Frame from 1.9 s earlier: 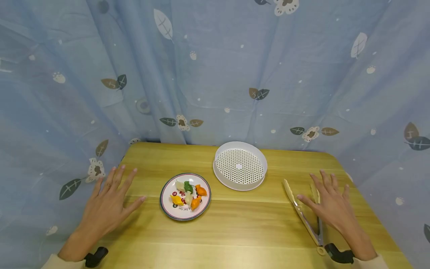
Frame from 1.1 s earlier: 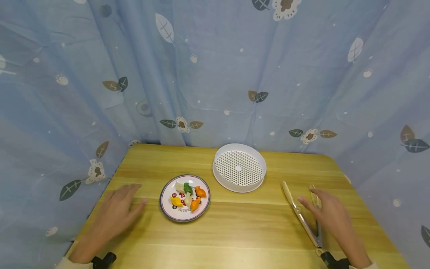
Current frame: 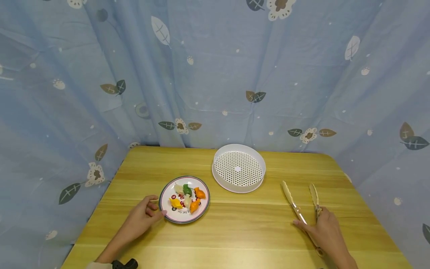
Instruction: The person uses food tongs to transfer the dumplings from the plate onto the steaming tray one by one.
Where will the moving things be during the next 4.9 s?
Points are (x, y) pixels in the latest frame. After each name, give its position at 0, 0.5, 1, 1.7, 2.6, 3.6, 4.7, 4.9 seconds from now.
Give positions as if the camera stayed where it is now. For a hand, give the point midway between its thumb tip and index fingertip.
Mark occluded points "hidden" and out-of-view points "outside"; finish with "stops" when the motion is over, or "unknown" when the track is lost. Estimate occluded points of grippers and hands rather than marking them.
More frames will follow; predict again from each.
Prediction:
metal food tongs with cream tips: (308, 214) (308, 213) (308, 208) (302, 197) (277, 197) (240, 202) (224, 202) (224, 202)
right hand: (306, 217) (304, 222) (308, 213) (301, 207) (278, 207) (243, 208) (227, 210) (227, 210)

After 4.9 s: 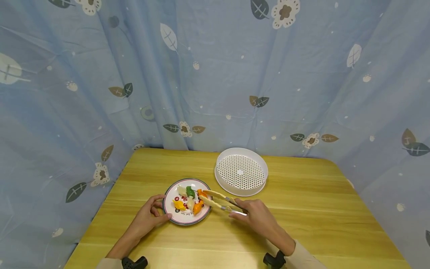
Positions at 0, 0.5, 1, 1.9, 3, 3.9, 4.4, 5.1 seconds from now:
metal food tongs with cream tips: (227, 204) (233, 197) (250, 180) (261, 169) (261, 170) (240, 192) (232, 205) (230, 210)
orange dumpling: (202, 194) (209, 183) (228, 164) (246, 157) stops
right hand: (230, 212) (236, 201) (254, 186) (266, 174) (265, 174) (242, 196) (235, 210) (233, 215)

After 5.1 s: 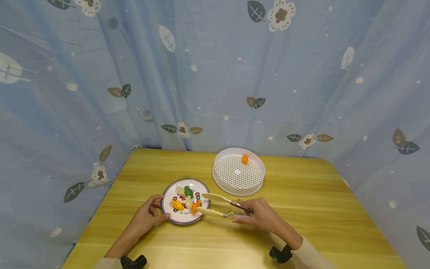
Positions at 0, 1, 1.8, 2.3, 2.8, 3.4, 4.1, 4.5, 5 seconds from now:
metal food tongs with cream tips: (228, 208) (224, 210) (238, 198) (250, 184) (256, 176) (258, 171) (256, 169) (254, 168) (252, 170)
orange dumpling: (196, 206) (194, 209) (206, 190) (222, 169) (230, 161) (237, 158) (238, 158) (238, 159) (238, 162)
right hand: (231, 214) (229, 213) (243, 202) (252, 189) (258, 181) (261, 176) (258, 173) stops

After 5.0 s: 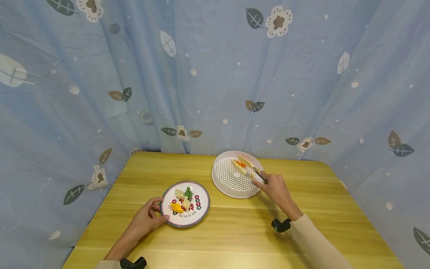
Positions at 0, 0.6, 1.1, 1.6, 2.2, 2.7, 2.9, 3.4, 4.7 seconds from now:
metal food tongs with cream tips: (251, 173) (237, 183) (225, 194) (216, 203) (219, 202) (213, 203) (211, 201) (209, 201) (229, 189)
green dumpling: (189, 193) (189, 193) (189, 193) (189, 193) (189, 193) (189, 193) (189, 193) (188, 191) (209, 173)
right hand: (255, 177) (239, 188) (227, 201) (224, 214) (223, 210) (221, 212) (219, 212) (214, 210) (233, 192)

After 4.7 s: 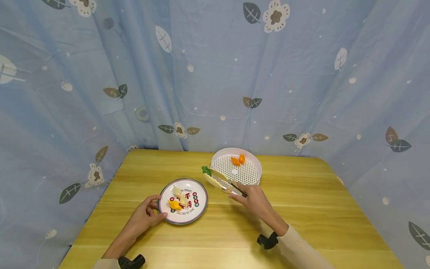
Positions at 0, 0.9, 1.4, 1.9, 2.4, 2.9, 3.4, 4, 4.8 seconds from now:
metal food tongs with cream tips: (227, 186) (242, 174) (241, 171) (241, 169) (239, 169) (232, 177) (222, 185) (214, 196) (208, 208)
green dumpling: (206, 170) (226, 159) stops
right hand: (230, 190) (245, 178) (243, 176) (243, 176) (241, 173) (233, 180) (225, 189) (216, 203) (214, 219)

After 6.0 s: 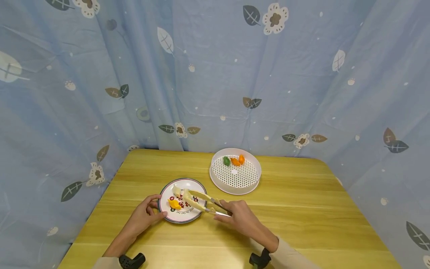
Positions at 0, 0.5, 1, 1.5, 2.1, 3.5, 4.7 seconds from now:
metal food tongs with cream tips: (210, 205) (221, 197) (229, 187) (238, 181) (240, 176) (231, 177) (205, 201)
white dumpling: (186, 194) (197, 181) (208, 171) (218, 165) (222, 164) hidden (223, 167)
right hand: (214, 213) (223, 204) (232, 190) (239, 184) (242, 180) (232, 181) (206, 208)

